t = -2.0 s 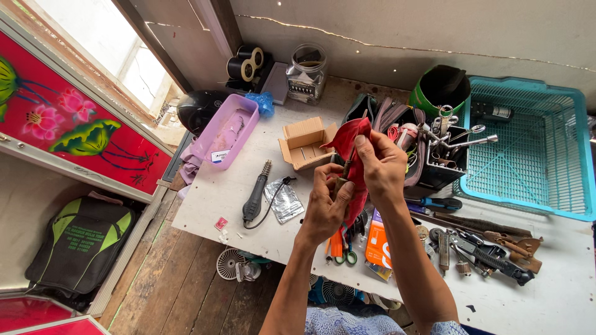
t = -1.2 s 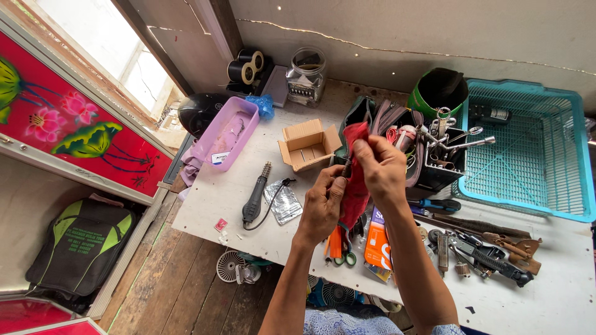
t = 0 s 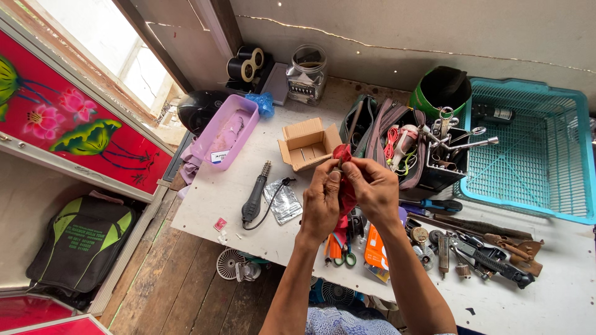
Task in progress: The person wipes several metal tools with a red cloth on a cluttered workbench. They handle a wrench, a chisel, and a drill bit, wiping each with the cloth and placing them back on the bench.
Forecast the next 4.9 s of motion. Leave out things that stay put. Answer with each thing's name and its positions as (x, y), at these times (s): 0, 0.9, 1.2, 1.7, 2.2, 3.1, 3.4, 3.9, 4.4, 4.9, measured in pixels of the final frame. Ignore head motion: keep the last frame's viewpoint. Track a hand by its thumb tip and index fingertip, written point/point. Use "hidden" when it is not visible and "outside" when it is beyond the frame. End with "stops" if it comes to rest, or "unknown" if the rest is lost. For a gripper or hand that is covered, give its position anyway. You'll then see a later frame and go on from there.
red cloth: (346, 191) (353, 196) (352, 192) (351, 195) (352, 195) (354, 184) (352, 196) (353, 196) (352, 196) (342, 204)
wooden-handled metal chisel: (341, 164) (356, 143) (351, 143) (349, 145) (351, 145) (347, 147) (349, 142) (352, 143) (350, 143) (342, 145)
left hand: (337, 172)/(339, 162) (348, 175)/(337, 160) (340, 171)/(337, 160) (344, 173)/(340, 166) (334, 166)/(347, 179) (338, 167)/(347, 160) (333, 167)/(347, 166) (337, 170)/(346, 163) (340, 178)/(343, 165) (327, 166)/(335, 158)
right hand: (346, 166)/(345, 160) (355, 153)/(346, 162) (356, 158)/(347, 159) (352, 159)/(342, 157) (352, 159)/(345, 162) (373, 143)/(362, 148) (352, 154)/(345, 155) (353, 154)/(348, 158) (356, 147)/(351, 157) (346, 165)/(346, 159)

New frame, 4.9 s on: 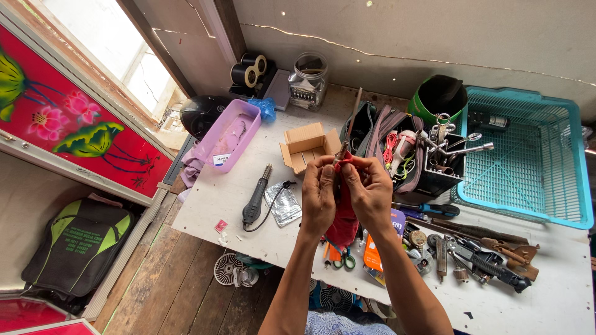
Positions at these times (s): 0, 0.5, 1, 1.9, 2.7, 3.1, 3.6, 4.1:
wooden-handled metal chisel: (345, 147) (354, 142) (354, 141) (355, 143) (364, 144) (370, 144) stops
left hand: (330, 167)/(337, 160) (342, 173)/(344, 158) (344, 176)/(342, 158) (332, 173)/(335, 168) (338, 177)/(340, 172) (344, 183)/(340, 172) (344, 182)/(344, 175) (343, 183)/(344, 178)
right hand: (348, 167)/(347, 161) (356, 164)/(356, 163) (358, 165)/(356, 163) (351, 172)/(345, 165) (360, 163)/(351, 166) (359, 166)/(350, 165) (365, 162)/(354, 163) (368, 161)/(358, 162)

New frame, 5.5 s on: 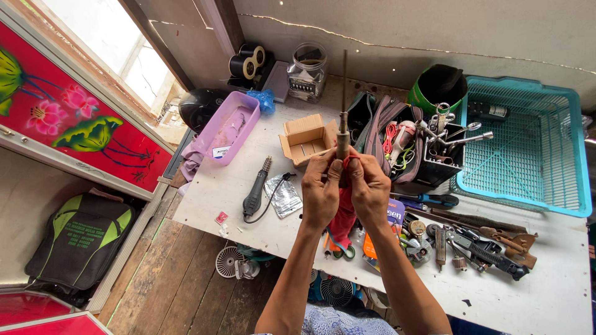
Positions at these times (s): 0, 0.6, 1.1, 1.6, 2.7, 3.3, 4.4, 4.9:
red cloth: (345, 205) (339, 204) (342, 211) (346, 205) (378, 196) (420, 174) (439, 133) (436, 142)
wooden-handled metal chisel: (344, 121) (308, 129) (313, 131) (314, 129) (397, 133) (418, 102) (438, 64) (422, 83)
left hand: (339, 162)/(341, 148) (326, 163)/(330, 149) (334, 166)/(335, 152) (336, 162)/(334, 151) (372, 161)/(368, 142) (440, 100)/(432, 77) (455, 52)/(450, 41) (433, 76)/(429, 66)
right hand: (352, 161)/(347, 146) (342, 173)/(331, 167) (356, 163)/(337, 171) (357, 165)/(338, 176) (395, 135)/(395, 129) (434, 103)/(444, 88) (457, 57)/(455, 53) (441, 74)/(438, 72)

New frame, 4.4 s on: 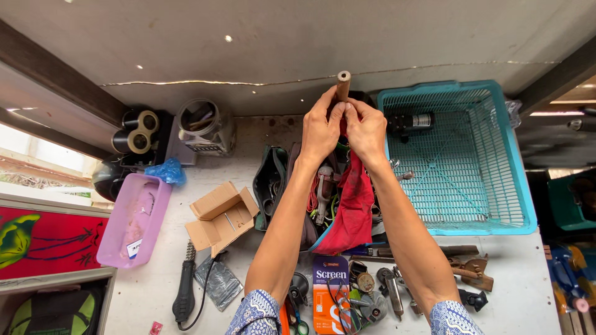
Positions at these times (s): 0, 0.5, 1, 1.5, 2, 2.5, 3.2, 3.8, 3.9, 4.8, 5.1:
red cloth: (354, 200) (357, 202) (358, 194) (332, 218) (224, 320) outside outside outside outside outside outside
wooden-handled metal chisel: (342, 93) (335, 109) (332, 110) (342, 104) stops
black corded tool with coiled metal tip: (186, 281) (186, 281) (186, 281) (186, 281) (186, 281) (186, 281) (184, 292) (160, 318) (163, 318) (182, 307) (184, 308)
left hand: (341, 102)/(335, 86) (336, 117)/(328, 105) (329, 120)/(320, 103) (314, 169)/(315, 154) (176, 279)/(180, 267) (140, 329)/(141, 318) (186, 316)/(170, 310) outside outside outside outside
right hand: (348, 104)/(346, 97) (342, 116)/(339, 111) (353, 115)/(350, 111) (321, 155)/(325, 141) (199, 275)/(204, 273) (174, 307)/(175, 307) (182, 308)/(181, 299) outside/(158, 314) (158, 326)/(165, 314) (173, 331)/(177, 306) outside

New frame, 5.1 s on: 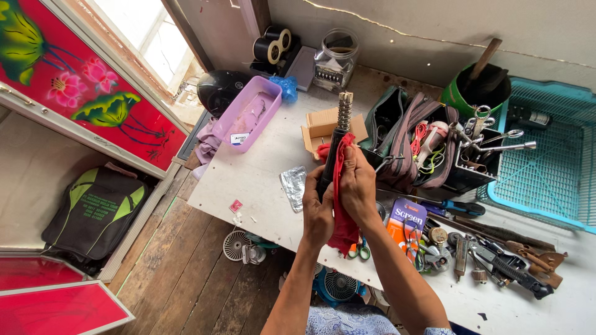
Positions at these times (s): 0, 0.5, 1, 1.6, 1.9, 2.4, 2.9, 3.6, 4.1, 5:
red cloth: (342, 200) (341, 206) (341, 178) (340, 191) (339, 192) (338, 198) (334, 196) (326, 200) (325, 204) (330, 203)
left hand: (332, 182)/(332, 167) (328, 182)/(329, 168) (340, 189)/(325, 171) (331, 192)/(325, 174) (329, 182)/(324, 171) (321, 178)/(332, 171) (321, 176)/(326, 162) (308, 173)/(320, 167) (313, 176)/(324, 170) (319, 177)/(320, 163)
right hand: (346, 147)/(328, 149) (335, 157)/(335, 146) (347, 144)/(341, 144) (341, 151)/(336, 142) (339, 158)/(331, 161) (342, 153)/(334, 161) (346, 153)/(334, 156) (333, 165)/(329, 152) (331, 168)/(326, 153) (333, 173)/(330, 150)

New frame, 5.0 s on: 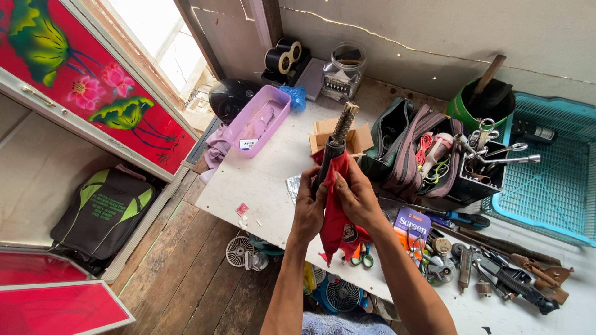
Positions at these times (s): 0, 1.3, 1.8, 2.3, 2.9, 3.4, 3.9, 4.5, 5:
red cloth: (335, 207) (337, 186) (345, 176) (343, 176) (339, 172) (340, 185) (335, 204) (329, 201) (326, 195)
black corded tool with coiled metal tip: (330, 158) (336, 144) (339, 148) (336, 149) (340, 141) (334, 141) (318, 152) (317, 146) (311, 140)
left hand: (324, 181)/(326, 168) (332, 192)/(322, 166) (343, 193)/(323, 155) (339, 197)/(319, 157) (340, 196)/(331, 162) (343, 196)/(323, 157) (319, 157)/(322, 146) (307, 151)/(327, 137) (316, 152)/(320, 141)
right hand: (338, 178)/(336, 156) (340, 161)/(337, 147) (348, 148)/(340, 150) (345, 147)/(338, 158) (341, 157)/(334, 147) (343, 150)/(335, 159) (336, 165)/(324, 172) (340, 173)/(324, 162) (324, 186)/(326, 164)

